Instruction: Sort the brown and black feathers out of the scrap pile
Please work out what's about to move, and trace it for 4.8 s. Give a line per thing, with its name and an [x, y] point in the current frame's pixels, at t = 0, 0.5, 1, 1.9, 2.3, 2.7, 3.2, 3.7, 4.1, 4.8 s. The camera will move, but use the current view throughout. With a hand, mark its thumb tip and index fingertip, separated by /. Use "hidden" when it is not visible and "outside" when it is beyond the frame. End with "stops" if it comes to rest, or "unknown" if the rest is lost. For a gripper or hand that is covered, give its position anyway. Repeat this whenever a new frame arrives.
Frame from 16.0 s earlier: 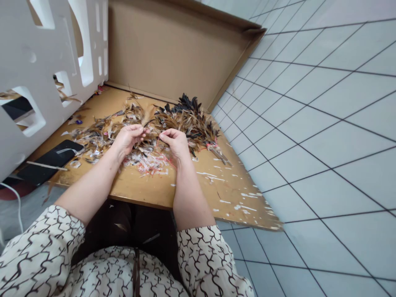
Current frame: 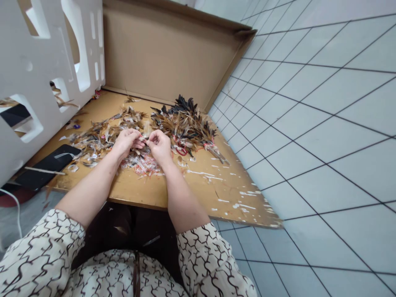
tan feather bunch: [146, 131] [145, 129] [140, 126] [175, 128] [181, 131] stops
small grey-brown feather bunch: hidden hidden hidden hidden hidden [148, 142] [147, 131] [140, 140] [151, 134] [144, 136]
left hand: [141, 136]/[140, 134] [143, 139]/[139, 132] [145, 137]/[140, 133] [128, 135]/[128, 131] [123, 144]/[126, 142] [120, 128]/[121, 127] [126, 128]/[128, 128] [134, 133]/[135, 133] [132, 133]/[132, 133] [137, 138]/[139, 138]
right hand: [145, 141]/[150, 141] [142, 141]/[145, 141] [138, 140]/[142, 145] [164, 134]/[165, 133] [143, 150]/[141, 151] [151, 146]/[146, 145] [149, 135]/[147, 134] [143, 144]/[143, 147] [152, 134]/[155, 138] [149, 138]/[145, 139]

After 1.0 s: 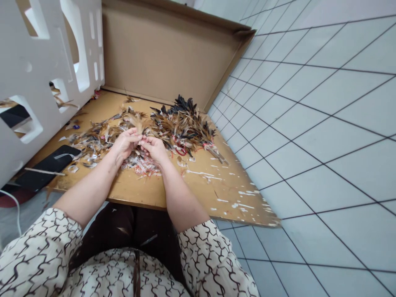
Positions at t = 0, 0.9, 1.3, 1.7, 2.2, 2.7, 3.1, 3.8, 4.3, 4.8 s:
tan feather bunch: [139, 126] [174, 129] [180, 131] stops
small grey-brown feather bunch: hidden hidden hidden [148, 142] [146, 131] [140, 140] [151, 134] [143, 137] [144, 140] [144, 135]
left hand: [145, 138]/[140, 134] [127, 135]/[128, 132] [122, 144]/[125, 142] [119, 129]/[121, 128] [126, 129]/[127, 128] [133, 133]/[135, 133] [131, 133]/[131, 133] [137, 138]/[138, 138] [135, 136]/[136, 137] [140, 134]/[138, 133]
right hand: [137, 140]/[142, 145] [163, 134]/[164, 134] [142, 150]/[141, 151] [150, 146]/[146, 145] [148, 135]/[146, 135] [143, 144]/[142, 147] [152, 134]/[155, 139] [148, 138]/[145, 139] [149, 141]/[147, 144] [146, 137]/[149, 137]

